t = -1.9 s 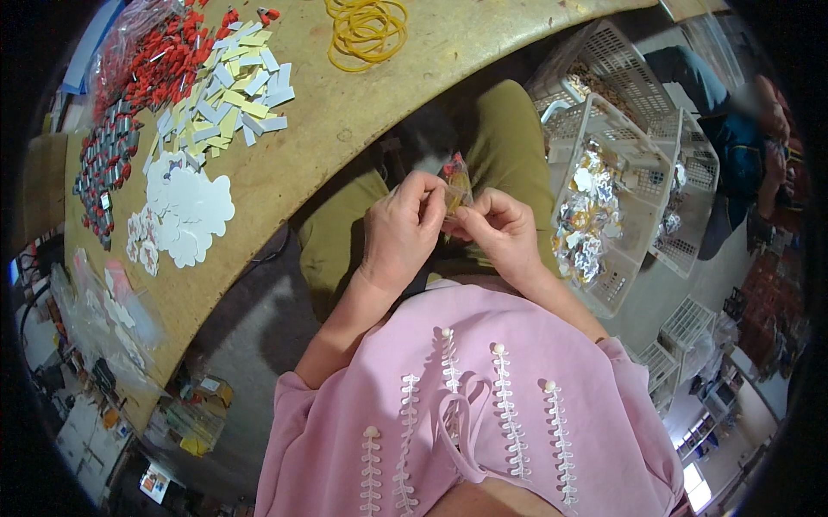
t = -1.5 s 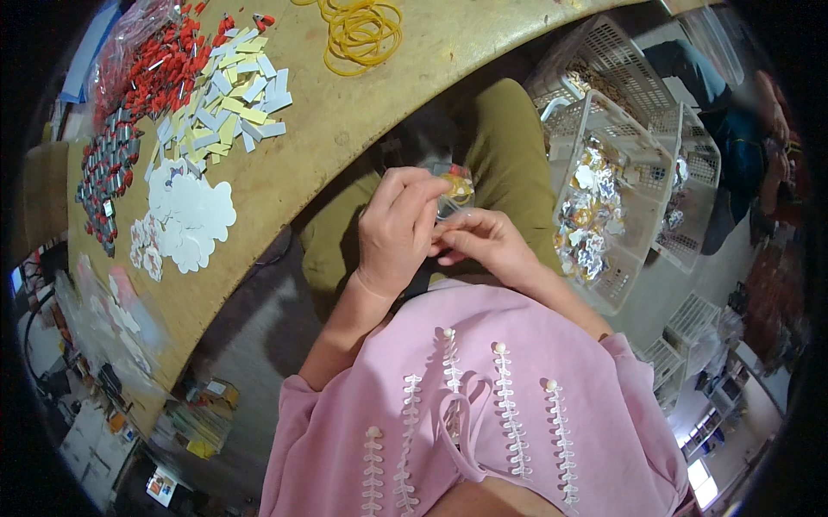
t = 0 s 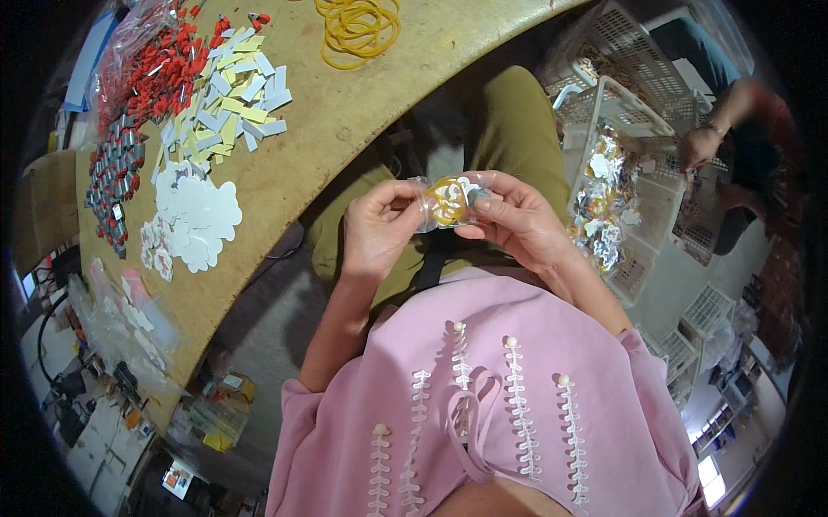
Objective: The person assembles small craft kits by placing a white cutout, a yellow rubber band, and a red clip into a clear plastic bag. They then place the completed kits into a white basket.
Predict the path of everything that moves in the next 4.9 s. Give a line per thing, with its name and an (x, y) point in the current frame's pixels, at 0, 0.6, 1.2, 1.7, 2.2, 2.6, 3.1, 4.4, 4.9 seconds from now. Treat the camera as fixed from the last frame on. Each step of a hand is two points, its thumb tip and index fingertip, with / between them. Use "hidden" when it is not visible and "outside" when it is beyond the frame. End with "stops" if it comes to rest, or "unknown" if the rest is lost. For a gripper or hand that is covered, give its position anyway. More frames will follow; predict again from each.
clear plastic bag with craft kit: (455, 202) (451, 195) (473, 172) (460, 177) (459, 183) (469, 185) (462, 192) (456, 195) (457, 198)
bunch of yellow rubber bands: (445, 202) (443, 197) (332, 115) (304, 46) stops
left hand: (428, 204)/(427, 191) (413, 189)/(418, 182) (296, 98)/(293, 93) (425, 185)/(410, 167) (416, 173)/(418, 175) (428, 182)/(429, 184) (418, 183)/(420, 185) (440, 200)/(443, 203) (434, 193)/(446, 194)
right hand: (480, 195)/(460, 180) (476, 188)/(473, 182) (510, 164)/(494, 164) (516, 171)/(485, 164) (487, 213)/(475, 170) (506, 190)/(470, 188) (492, 210)/(467, 186) (490, 219)/(467, 207) (501, 210)/(477, 214)

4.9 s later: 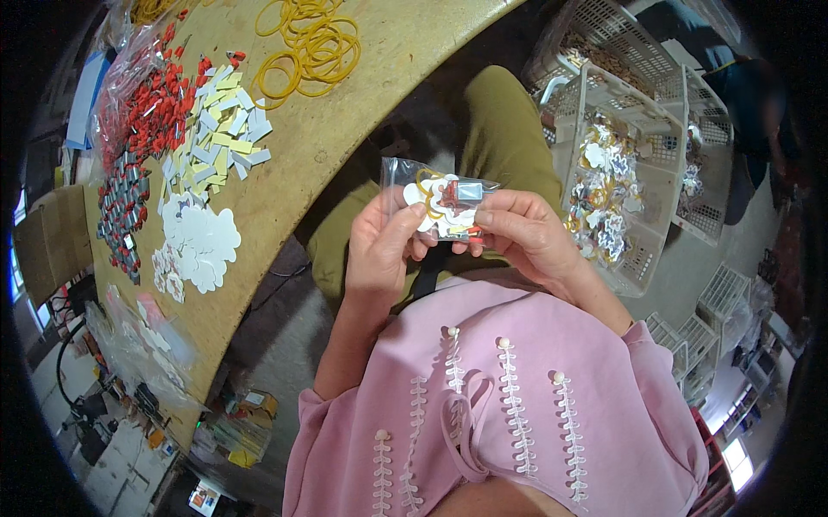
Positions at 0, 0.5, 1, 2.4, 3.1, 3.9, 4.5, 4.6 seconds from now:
clear plastic bag with craft kit: (437, 204) (440, 207) (465, 225) (449, 210) (437, 191) (482, 260) (482, 264) (477, 251)
left hand: (415, 202)/(427, 201) (433, 211)/(425, 204) (458, 237)/(448, 231) (432, 223)/(424, 226) (422, 202)/(421, 206) (452, 272)/(460, 262) (448, 272)/(460, 261) (445, 253)/(449, 241)
right hand: (481, 212)/(459, 218) (479, 199)/(461, 188) (480, 210)/(453, 208) (495, 218)/(456, 195) (469, 221)/(459, 211) (505, 188)/(467, 207) (497, 199)/(460, 208) (496, 194)/(460, 195)

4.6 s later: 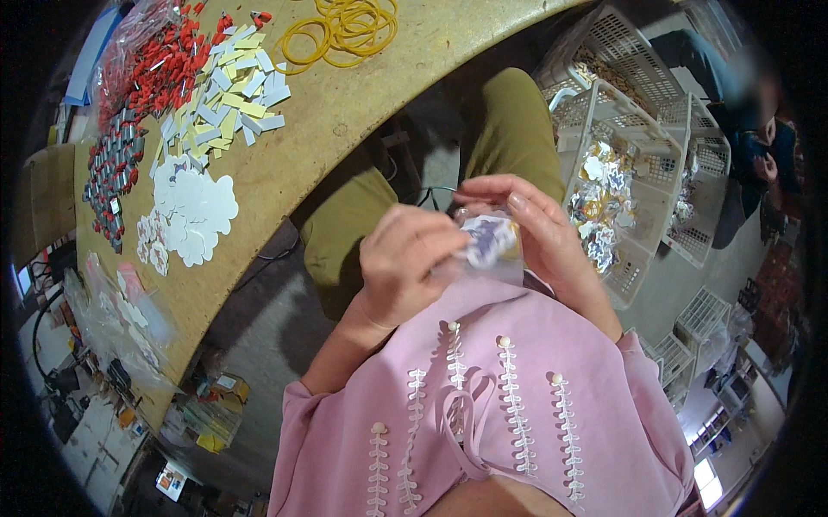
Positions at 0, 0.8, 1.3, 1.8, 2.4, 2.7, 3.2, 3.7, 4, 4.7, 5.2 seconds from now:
clear plastic bag with craft kit: (486, 246) (451, 200) (451, 193) (480, 218) (468, 216) (487, 223) (483, 226) (472, 224) (475, 224) (482, 221) (459, 225)
left hand: (452, 244)/(460, 233) (449, 220)/(448, 207) (440, 219)/(441, 202) (446, 231)/(446, 203) (449, 233)/(447, 216) (458, 232)/(453, 223) (456, 226)/(456, 217) (459, 225)/(461, 228) (455, 234)/(460, 226) (453, 219)/(452, 216) (437, 189)/(435, 194)
right hand: (510, 191)/(473, 188) (490, 205)/(482, 189) (493, 215)/(472, 199) (492, 229)/(467, 209) (487, 233)/(470, 181) (489, 229)/(469, 185) (488, 233)/(474, 186) (482, 237)/(478, 182) (488, 241)/(479, 185) (495, 218)/(481, 196) (488, 205)/(477, 190)

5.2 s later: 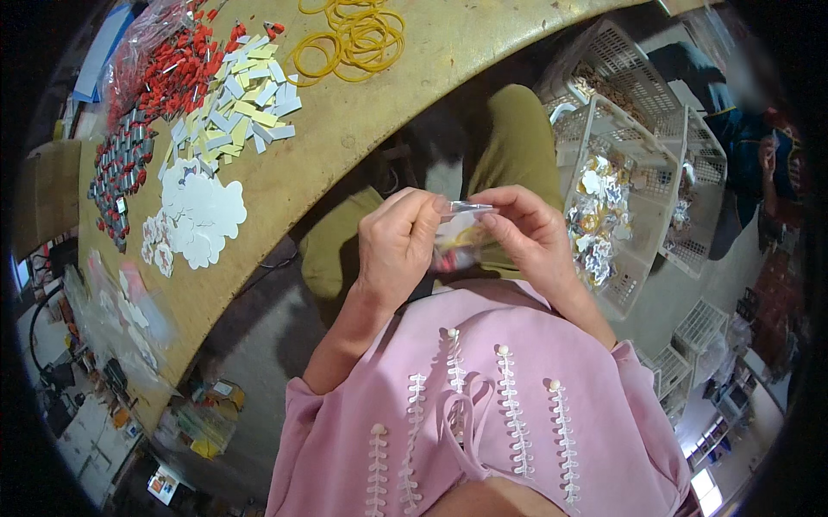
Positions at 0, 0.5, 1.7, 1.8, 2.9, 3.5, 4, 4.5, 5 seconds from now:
clear plastic bag with craft kit: (459, 235) (464, 249) (442, 278) (447, 275) (698, 218) hidden hidden hidden hidden
clear plastic bag with craft kit: hidden hidden hidden hidden hidden (599, 191) (489, 195) (476, 220) (470, 203)
left hand: (438, 201)/(437, 206) (445, 231)/(450, 226) (434, 266)/(429, 267) (432, 266)/(427, 268) (452, 197)/(458, 198) (462, 211)/(468, 208) (475, 178)/(474, 164) (467, 211)/(462, 195) (450, 204)/(447, 200)
right hand: (487, 216)/(477, 202) (487, 224)/(481, 223) (457, 266)/(458, 262) (460, 265)/(460, 261) (700, 226)/(706, 220) (605, 184)/(603, 187) (521, 208)/(516, 216) (486, 212)/(488, 227) (470, 211)/(475, 222)

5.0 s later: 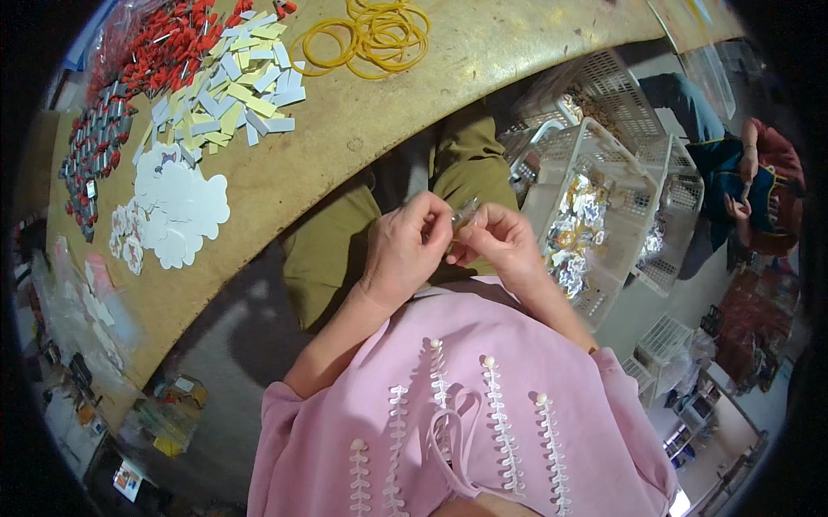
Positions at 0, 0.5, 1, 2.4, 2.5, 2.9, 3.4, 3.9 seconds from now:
clear plastic bag with craft kit: (463, 217) (461, 212) (451, 207) (469, 187) (472, 181) (486, 138) (472, 128) (473, 125)
bunch of yellow rubber bands: hidden hidden (447, 213) (450, 189) (454, 178) (411, 75) (394, 36) (394, 36)
yellow rubber band: hidden hidden hidden hidden hidden (441, 140) (427, 122) hidden
left hand: (442, 216)/(440, 213) (445, 225)/(445, 220) (409, 212)/(416, 211) (435, 200)/(435, 190) (434, 185)/(435, 174) (382, 52)/(377, 48) (404, 95)/(402, 92) (415, 111)/(414, 100)
right hand: (464, 226)/(467, 237) (483, 201)/(483, 214) (475, 214)/(459, 206) (482, 203)/(480, 178) (491, 197)/(487, 170) (504, 161)/(497, 134) (497, 152)/(490, 123) (486, 166)/(474, 119)

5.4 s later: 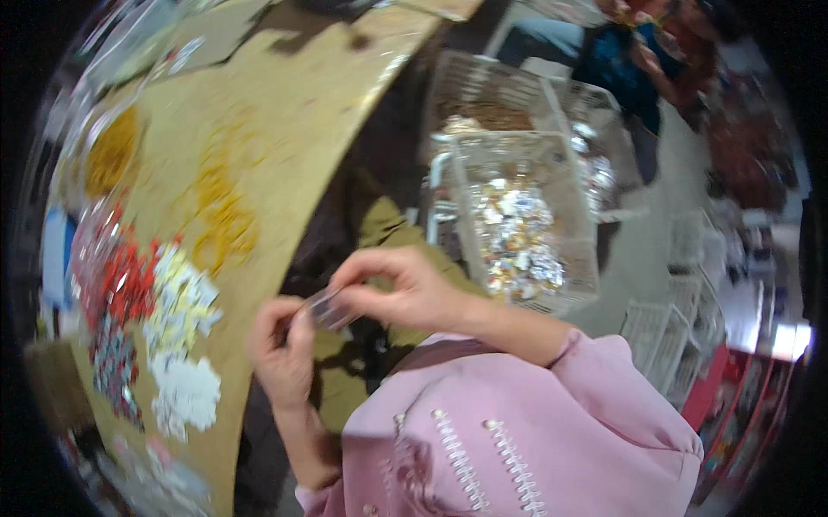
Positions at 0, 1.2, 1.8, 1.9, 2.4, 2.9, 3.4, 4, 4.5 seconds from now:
clear plastic bag with craft kit: hidden hidden (505, 291) (507, 288) (435, 263) (384, 307) (386, 315) (375, 309) (374, 322)
left hand: (303, 314)/(302, 312) (361, 296)/(361, 298) (376, 310)/(377, 310) (374, 313)/(375, 313) (393, 289)/(393, 273) (367, 291)/(351, 279) (374, 312)/(372, 306) (358, 325)/(363, 323) (356, 339)/(344, 337)
right hand: (342, 299)/(336, 294) (525, 233)/(531, 230) (506, 295)/(509, 292) (513, 284)/(515, 282) (461, 249)/(456, 250) (396, 300)/(401, 308) (383, 305)/(391, 313) (393, 289)/(379, 314) (385, 307)/(378, 300)

